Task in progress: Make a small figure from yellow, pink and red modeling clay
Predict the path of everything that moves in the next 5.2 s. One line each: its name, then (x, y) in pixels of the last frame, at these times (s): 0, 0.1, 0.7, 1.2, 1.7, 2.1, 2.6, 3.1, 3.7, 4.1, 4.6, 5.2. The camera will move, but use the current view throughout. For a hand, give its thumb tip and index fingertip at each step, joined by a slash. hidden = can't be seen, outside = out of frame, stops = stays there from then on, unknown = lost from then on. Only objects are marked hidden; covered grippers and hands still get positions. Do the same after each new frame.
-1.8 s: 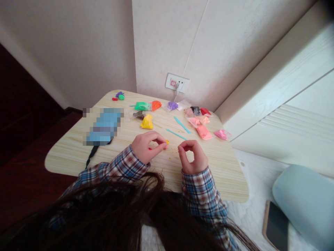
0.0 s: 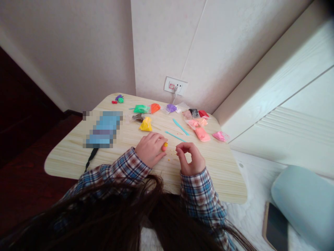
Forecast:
small yellow and pink clay figure: (165, 146) (165, 146) (167, 143) (165, 145) (168, 150) (170, 155) (170, 156) (171, 156) (171, 157) (171, 157) (171, 157) (169, 149)
left hand: (166, 152)/(168, 142) (165, 152)/(167, 143) (169, 148)/(167, 138) (170, 156)/(164, 140) (171, 161)/(168, 146) (171, 168)/(170, 150) (171, 169)/(172, 151) (170, 169)/(171, 152) (170, 170)/(172, 153) (171, 168)/(173, 152) (171, 169)/(172, 153) (170, 160)/(170, 143)
right hand: (180, 149)/(177, 149) (178, 149)/(177, 151) (178, 150)/(177, 150) (176, 149)/(175, 150) (175, 154)/(174, 154) (172, 160)/(172, 159) (171, 161)/(173, 161) (171, 162)/(173, 161) (171, 162)/(176, 155) (177, 159)/(177, 153) (174, 159)/(176, 155) (189, 148)/(188, 147)

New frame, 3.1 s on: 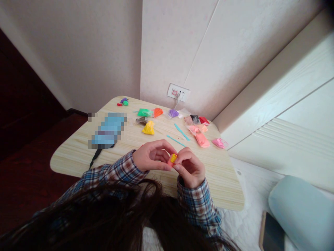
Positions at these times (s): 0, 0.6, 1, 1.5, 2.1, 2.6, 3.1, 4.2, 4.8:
small yellow and pink clay figure: (173, 159) (173, 160) (173, 160) (173, 160) (171, 153) (166, 144) (169, 148) (170, 155) (170, 156)
left hand: (172, 172)/(173, 155) (172, 173)/(173, 156) (173, 171)/(175, 155) (173, 172)/(174, 156) (172, 163)/(173, 147) (168, 152)/(170, 141) (171, 159)/(171, 145) (174, 164)/(170, 153) (174, 165)/(170, 155)
right hand: (173, 165)/(175, 165) (173, 165)/(178, 159) (179, 162)/(179, 157) (176, 162)/(178, 158) (190, 152)/(189, 151) (181, 155)/(179, 155) (177, 155)/(177, 156) (177, 158)/(176, 158) (175, 160)/(174, 159)

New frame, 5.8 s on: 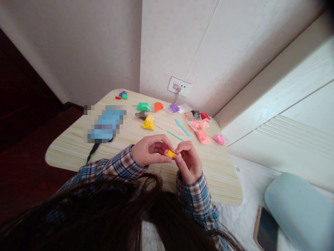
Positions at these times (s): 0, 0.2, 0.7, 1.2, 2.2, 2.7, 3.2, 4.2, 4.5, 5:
small yellow and pink clay figure: (170, 154) (170, 153) (168, 144) (167, 142) (169, 146) (168, 145) (166, 143) (169, 149) stops
left hand: (174, 164)/(170, 152) (173, 162)/(171, 151) (171, 151)/(167, 143) (170, 149)/(166, 141) (172, 153)/(168, 145) (171, 152)/(167, 144) (171, 150)/(166, 142) (172, 155)/(171, 148) (174, 155)/(172, 147) (174, 156)/(175, 150)
right hand: (175, 156)/(176, 154) (176, 156)/(176, 154) (178, 151)/(176, 151) (160, 177)/(160, 175) (181, 150)/(181, 152) (182, 148)/(181, 150) (179, 144)/(179, 146) (176, 151)/(176, 153) (176, 151)/(176, 153) (174, 152)/(181, 150)

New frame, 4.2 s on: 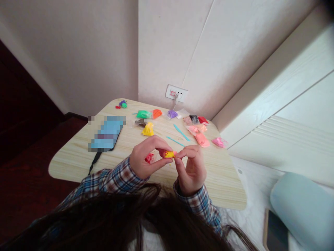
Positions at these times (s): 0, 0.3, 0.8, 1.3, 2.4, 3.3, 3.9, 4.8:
small yellow and pink clay figure: (170, 155) (171, 155) (172, 156) (172, 157) (169, 154) (165, 148) (169, 152) (171, 157)
left hand: (173, 161)/(172, 154) (174, 161)/(172, 153) (175, 162)/(175, 156) (174, 162)/(175, 158) (171, 160)/(173, 155) (168, 153)/(169, 148) (173, 158)/(175, 152) (175, 161)/(173, 156)

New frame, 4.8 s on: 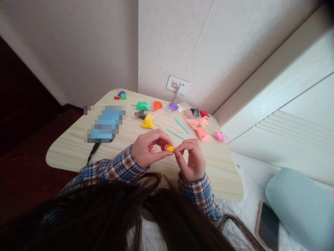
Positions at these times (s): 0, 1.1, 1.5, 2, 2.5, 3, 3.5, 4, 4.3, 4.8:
small yellow and pink clay figure: (170, 149) (171, 150) (171, 151) (172, 151) (171, 151) (169, 144) (166, 142) (168, 143) (168, 143) (169, 147)
left hand: (174, 153)/(172, 147) (175, 155)/(174, 148) (175, 156)/(175, 149) (175, 156)/(175, 149) (174, 156)/(175, 149) (170, 149)/(172, 143) (168, 145)/(168, 142) (169, 147)/(170, 142) (171, 148)/(170, 142) (173, 153)/(172, 145)
right hand: (176, 152)/(176, 151) (177, 152)/(178, 151) (175, 154)/(178, 150) (176, 154)/(177, 151) (175, 154)/(178, 149) (186, 146)/(187, 143) (182, 149)/(182, 150) (178, 149)/(179, 150) (179, 147)/(178, 147) (174, 149)/(174, 149)

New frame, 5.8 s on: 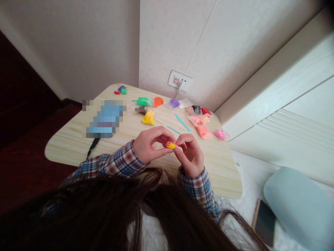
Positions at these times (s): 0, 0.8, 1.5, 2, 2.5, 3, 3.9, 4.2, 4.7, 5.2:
small yellow and pink clay figure: (172, 145) (172, 146) (172, 146) (172, 146) (171, 146) (172, 147) (171, 147) (170, 142) (162, 133) (162, 130)
left hand: (175, 151)/(174, 143) (175, 151)/(175, 146) (175, 152)/(174, 145) (175, 152)/(173, 145) (175, 151)/(173, 145) (175, 152)/(174, 146) (174, 152)/(174, 146) (174, 148)/(171, 141) (169, 137)/(162, 131) (167, 135)/(160, 129)
right hand: (175, 149)/(178, 146) (176, 148)/(177, 145) (176, 148)/(176, 144) (178, 146)/(176, 144) (176, 149)/(175, 144) (176, 149)/(176, 145) (176, 149)/(177, 143) (191, 143)/(191, 141) (188, 145)/(187, 142) (186, 146)/(183, 145)

